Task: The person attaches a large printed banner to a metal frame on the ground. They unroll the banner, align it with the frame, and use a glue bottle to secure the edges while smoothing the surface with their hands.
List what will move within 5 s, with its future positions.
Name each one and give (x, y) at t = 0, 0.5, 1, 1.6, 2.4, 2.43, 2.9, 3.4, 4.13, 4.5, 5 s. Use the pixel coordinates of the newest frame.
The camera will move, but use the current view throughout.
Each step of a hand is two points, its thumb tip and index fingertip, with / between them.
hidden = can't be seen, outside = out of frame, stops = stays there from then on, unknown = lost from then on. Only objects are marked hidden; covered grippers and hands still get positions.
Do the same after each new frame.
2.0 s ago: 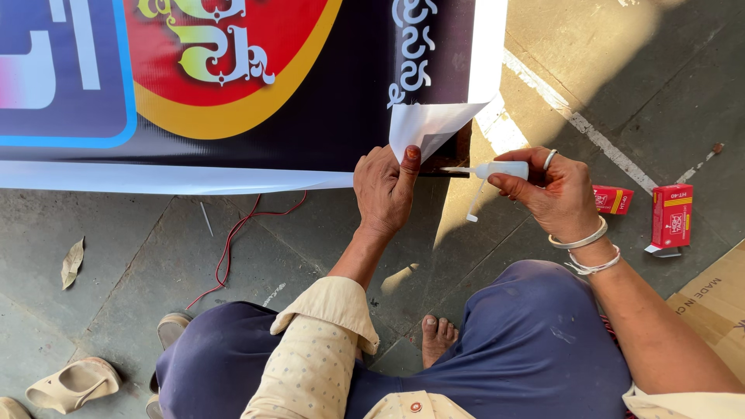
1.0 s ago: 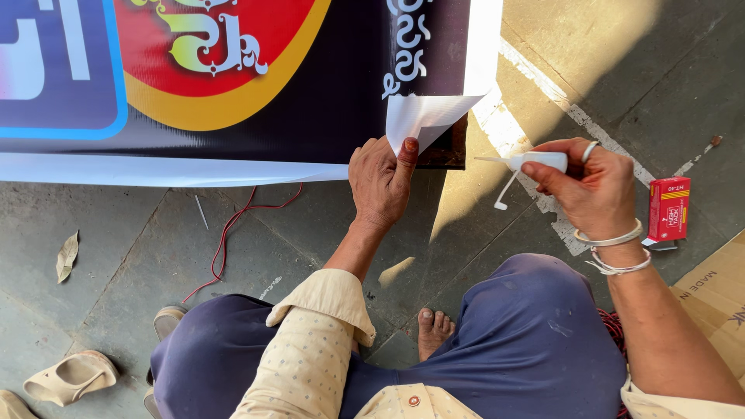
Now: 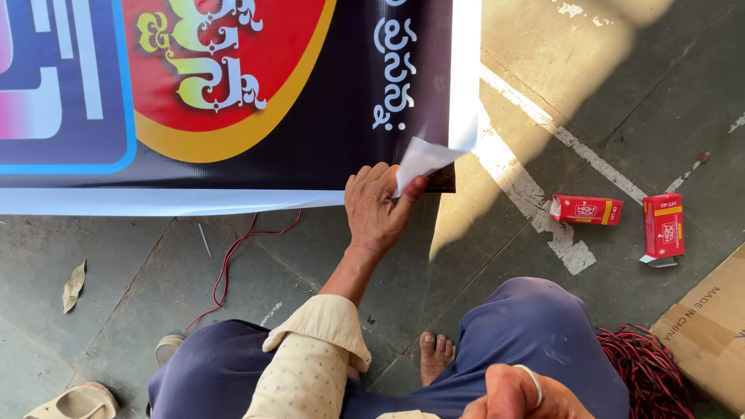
large printed banner: (233, 102) (224, 112) (227, 113) (246, 127) (243, 113) (244, 113) (223, 108) (226, 111) (195, 66) (197, 59) (203, 69)
left hand: (428, 180)/(399, 198) (422, 193)/(405, 191) (405, 183)/(408, 188) (413, 194)/(413, 209) (415, 196)/(414, 210) (416, 196)/(415, 210) (416, 199)/(413, 210) (412, 198)/(412, 211) (425, 203)/(418, 191) (422, 200)/(413, 198) (428, 199)/(421, 186)
right hand: (560, 402)/(497, 396) (436, 199)/(421, 161) (432, 174)/(433, 173) (445, 198)/(450, 205) (420, 174)/(457, 164) (421, 173)/(459, 162) (417, 172)/(451, 157) (419, 144)/(461, 93) (349, 137)/(365, 61) (353, 128)/(357, 61) (343, 139)/(364, 54)

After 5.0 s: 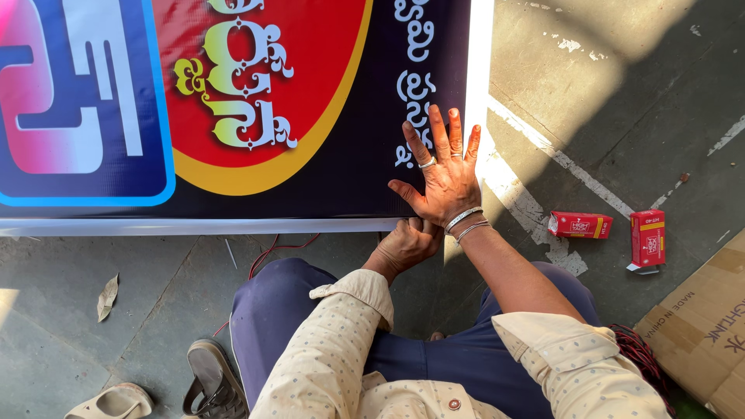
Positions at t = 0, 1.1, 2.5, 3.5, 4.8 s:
large printed banner: (242, 114) (248, 120) (249, 119) (240, 106) outside
right hand: (373, 179)/(391, 104) (371, 173)/(392, 102) (372, 171)/(398, 98) (381, 164)/(411, 105) (396, 159)/(412, 111)

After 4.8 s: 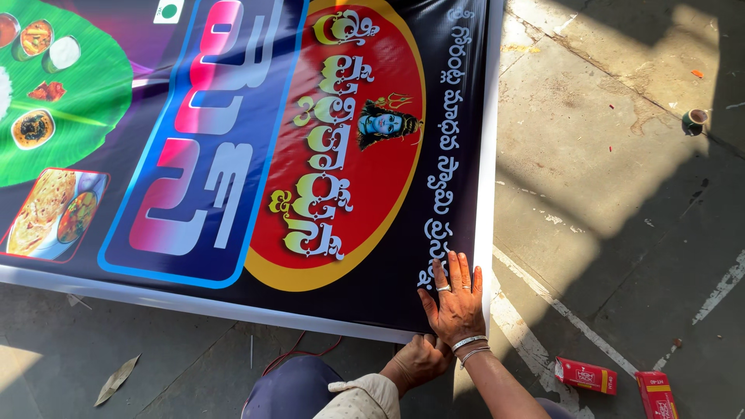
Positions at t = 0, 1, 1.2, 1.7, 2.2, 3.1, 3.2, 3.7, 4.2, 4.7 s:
large printed banner: (250, 154) (254, 167) (258, 172) (275, 192) (287, 211) (285, 235) (286, 236) (287, 236) (288, 217) (289, 215)
left hand: (447, 349)/(442, 341) (450, 346)/(444, 341) (449, 347)/(443, 341) (450, 348)/(448, 337) (446, 348)/(440, 348) (437, 351)/(454, 327) (438, 352)/(453, 326) (455, 375)/(468, 327) (480, 312)/(476, 283) (485, 310)/(477, 267)
right hand: (419, 289)/(435, 254) (417, 286)/(438, 250) (414, 287)/(439, 250) (409, 294)/(431, 249) (419, 281)/(451, 250) (457, 266)/(476, 239) (462, 264)/(482, 237) (472, 262)/(481, 274) stops

